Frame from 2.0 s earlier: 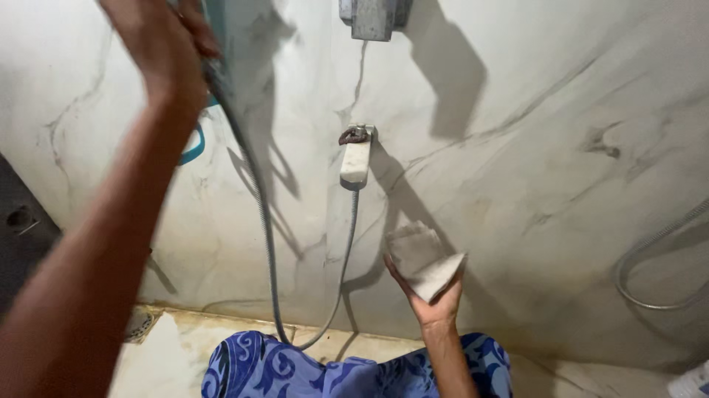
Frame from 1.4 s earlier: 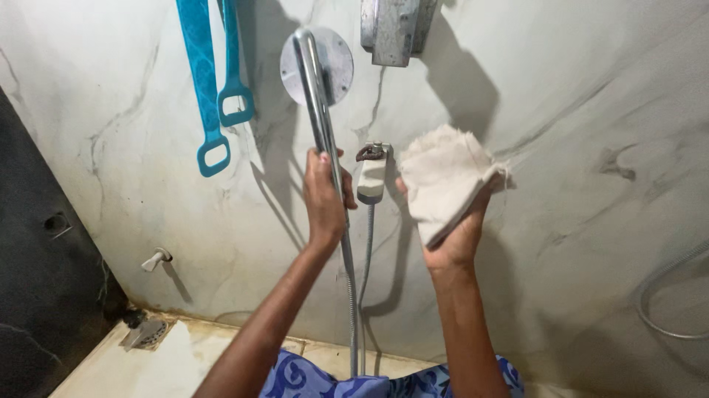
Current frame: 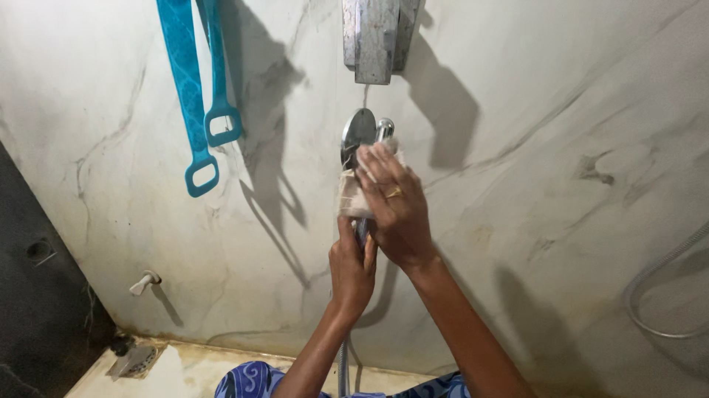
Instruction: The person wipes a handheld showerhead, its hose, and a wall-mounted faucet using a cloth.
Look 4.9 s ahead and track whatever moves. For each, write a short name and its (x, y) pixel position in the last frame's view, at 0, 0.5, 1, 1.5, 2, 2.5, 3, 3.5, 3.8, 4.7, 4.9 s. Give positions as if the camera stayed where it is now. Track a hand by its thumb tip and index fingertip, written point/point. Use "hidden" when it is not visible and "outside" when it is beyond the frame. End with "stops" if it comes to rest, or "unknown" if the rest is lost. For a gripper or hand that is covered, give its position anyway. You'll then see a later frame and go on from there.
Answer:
chrome handheld showerhead with hose: (363, 155) (383, 209) (375, 194) (358, 183) (360, 167) (338, 130) (338, 144) (339, 148) (347, 118) (384, 96) (388, 115)
off-white cloth: (357, 190) (355, 128) (400, 114) (380, 134) (426, 129) (345, 144) (367, 100) (365, 114) (371, 110) (369, 147) (405, 145)
left hand: (370, 234)/(355, 217) (385, 243)/(367, 228) (371, 250)/(363, 244) (357, 238)/(361, 245) (345, 213)/(361, 221) (324, 199)/(338, 207) (334, 206)/(323, 199) (334, 209)/(321, 204) (336, 185)/(326, 179) (354, 151)/(350, 147) (363, 164)/(350, 152)
right hand: (359, 189)/(356, 167) (366, 145)/(372, 138) (392, 110)/(386, 120) (370, 144)/(366, 129) (409, 137)/(425, 112) (335, 158)/(361, 115) (356, 117)/(383, 85) (356, 134)/(370, 102) (357, 114)/(372, 98) (375, 136)/(374, 123) (410, 139)/(412, 126)

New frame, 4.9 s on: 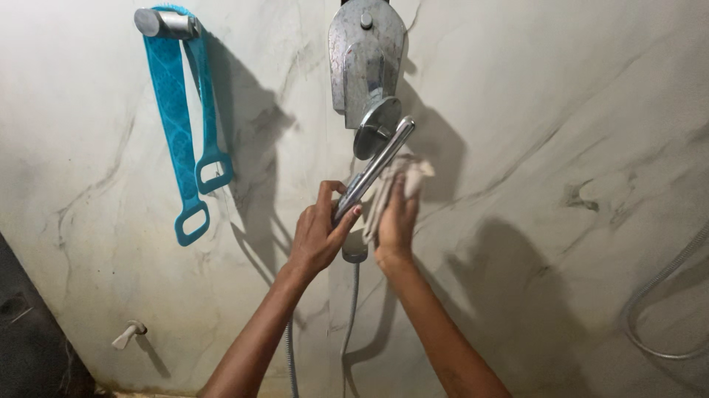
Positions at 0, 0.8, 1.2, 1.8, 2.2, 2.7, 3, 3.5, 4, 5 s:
chrome handheld showerhead with hose: (379, 158) (328, 195) (324, 159) (300, 177) (324, 188) (376, 172) (398, 167) (414, 169) (392, 189) (405, 185)
off-white cloth: (397, 185) (333, 147) (315, 188) (309, 213) (396, 167) (422, 143) (425, 171) (473, 154) (397, 159) (418, 153)
left hand: (357, 206)/(344, 194) (310, 214)/(331, 216) (291, 216)/(317, 239) (274, 221)/(308, 227) (312, 230)/(324, 247) (356, 215)/(348, 227) (376, 207)/(358, 214) (390, 203)/(370, 195) (392, 204)/(372, 196) (392, 210)/(371, 201)
right hand: (401, 180)/(402, 167) (311, 167)/(325, 125) (308, 209)/(300, 177) (313, 218)/(305, 206) (405, 161)/(402, 149) (415, 146)/(419, 129) (424, 157)/(427, 147) (465, 149)/(488, 131) (390, 177)/(387, 154) (419, 161)/(425, 143)

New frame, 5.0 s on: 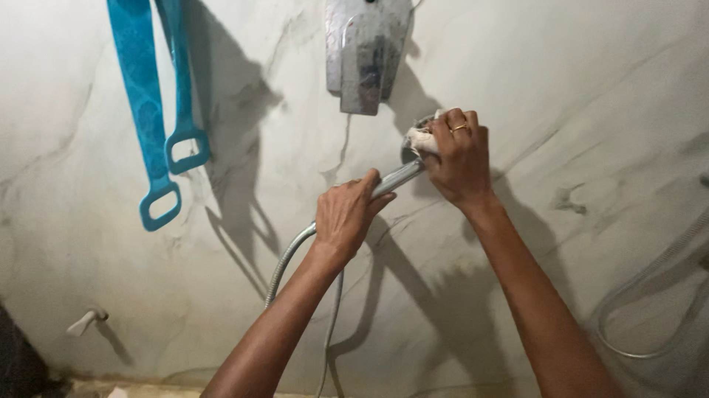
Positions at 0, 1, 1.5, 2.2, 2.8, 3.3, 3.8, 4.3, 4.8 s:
chrome handheld showerhead with hose: (408, 170) (423, 159) (418, 172) (431, 164) (438, 160) (429, 159) (422, 164) (419, 176) (432, 164)
off-white cloth: (424, 137) (511, 122) (451, 154) (462, 162) (457, 177) (443, 180) (477, 192) (434, 162) (418, 182)
left hand: (393, 197)/(371, 186) (394, 199)/(372, 191) (399, 204)/(374, 200) (399, 203)/(373, 198) (409, 196)/(384, 186) (403, 197)/(379, 191) (397, 201)/(372, 197) (371, 202)/(370, 193) (367, 206)/(367, 195)
right hand: (423, 146)/(432, 127) (515, 109)/(509, 109) (458, 135)/(457, 132) (493, 138)/(480, 128) (468, 153)/(477, 150) (448, 159)/(457, 157) (489, 178)/(499, 171) (413, 172)/(415, 161) (380, 215)/(396, 201)

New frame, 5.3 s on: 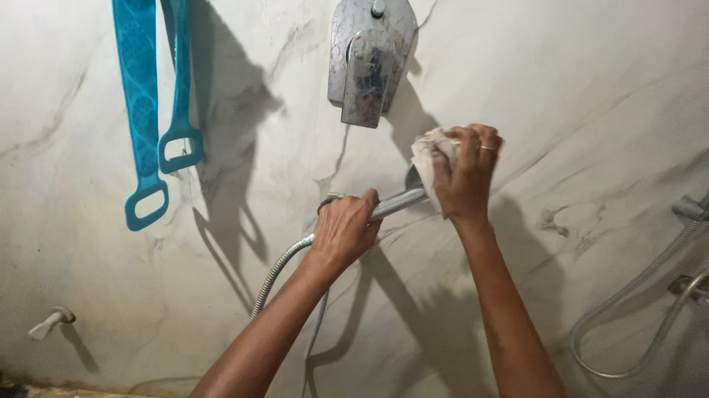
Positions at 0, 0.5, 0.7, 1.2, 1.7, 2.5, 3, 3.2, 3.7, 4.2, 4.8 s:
chrome handheld showerhead with hose: (412, 195) (405, 191) (404, 192) (413, 189) (399, 199) (391, 195) (410, 187) (415, 176) (412, 177) (410, 177) (427, 174)
off-white cloth: (434, 158) (422, 172) (415, 170) (434, 172) (413, 185) (410, 171) (439, 171) (453, 169) (427, 198) (401, 224) (425, 285)
left hand: (373, 215)/(367, 208) (371, 212)/(365, 205) (371, 214)/(366, 206) (376, 218)/(366, 206) (377, 218)/(368, 207) (375, 217)/(365, 201) (376, 218)/(364, 208) (378, 215)/(362, 206) (378, 214)/(362, 207) (377, 214)/(363, 203) (387, 207)/(374, 194)
right hand: (440, 154)/(451, 141) (433, 168)/(432, 155) (426, 171)/(423, 161) (443, 167)/(434, 158) (420, 182)/(418, 173) (402, 189)/(397, 175) (452, 161)/(444, 161) (461, 160)/(450, 161) (441, 176)/(449, 169) (411, 204)/(416, 192) (454, 278)/(436, 267)

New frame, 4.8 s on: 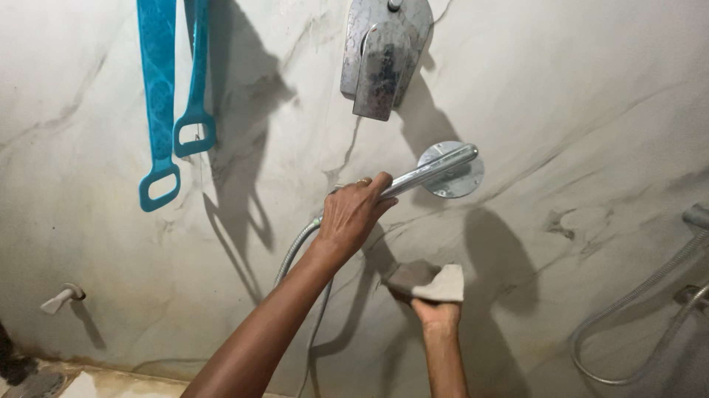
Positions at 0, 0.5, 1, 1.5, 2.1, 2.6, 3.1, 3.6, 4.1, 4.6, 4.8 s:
chrome handheld showerhead with hose: (436, 169) (434, 159) (370, 116) (243, 188) (252, 211) (256, 235) (252, 244) (251, 240) (252, 233) (250, 234) (243, 236)
off-white cloth: (428, 282) (428, 328) (463, 221) (318, 187) (299, 212) (300, 204) (301, 208) stops
left hand: (394, 200)/(382, 187) (391, 196)/(380, 180) (344, 172)/(332, 152) (244, 229)/(253, 231) (245, 242)/(259, 244) (250, 259)/(267, 259) (248, 278)/(255, 272) (261, 273)/(256, 268) (257, 271)/(250, 263) (254, 273)/(251, 265) (255, 275)/(248, 270)
right hand: (457, 275)/(439, 265) (457, 313)/(434, 297) (493, 219)/(487, 204) (335, 177)/(327, 162) (302, 195)/(297, 188) (302, 192)/(296, 188) (304, 196)/(300, 191) stops

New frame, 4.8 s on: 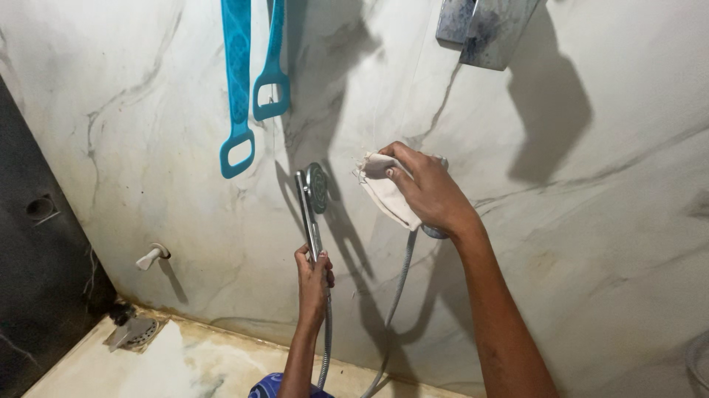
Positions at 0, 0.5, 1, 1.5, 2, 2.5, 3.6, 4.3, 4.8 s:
chrome handheld showerhead with hose: (310, 210) (315, 206) (325, 205) (337, 202) (343, 177) (341, 181) (341, 197) (352, 193) (348, 203)
off-white cloth: (384, 188) (384, 187) (384, 186) (369, 136) (327, 201) (332, 218) (334, 240) (340, 234) (334, 249)
left hand: (324, 252)/(316, 246) (329, 254)/(319, 241) (333, 252)/(319, 236) (345, 250)/(329, 236) (349, 259)/(334, 240) (347, 260)/(333, 236) (321, 265)/(336, 250) (326, 264)/(343, 250) (318, 260)/(336, 254)
right hand: (389, 171)/(381, 166) (388, 171)/(381, 166) (393, 168)/(384, 156) (390, 125)/(370, 104) (341, 199)/(326, 183) (348, 206)/(340, 187) (349, 236)/(345, 213) (355, 226)/(357, 201) (335, 257)/(354, 228)

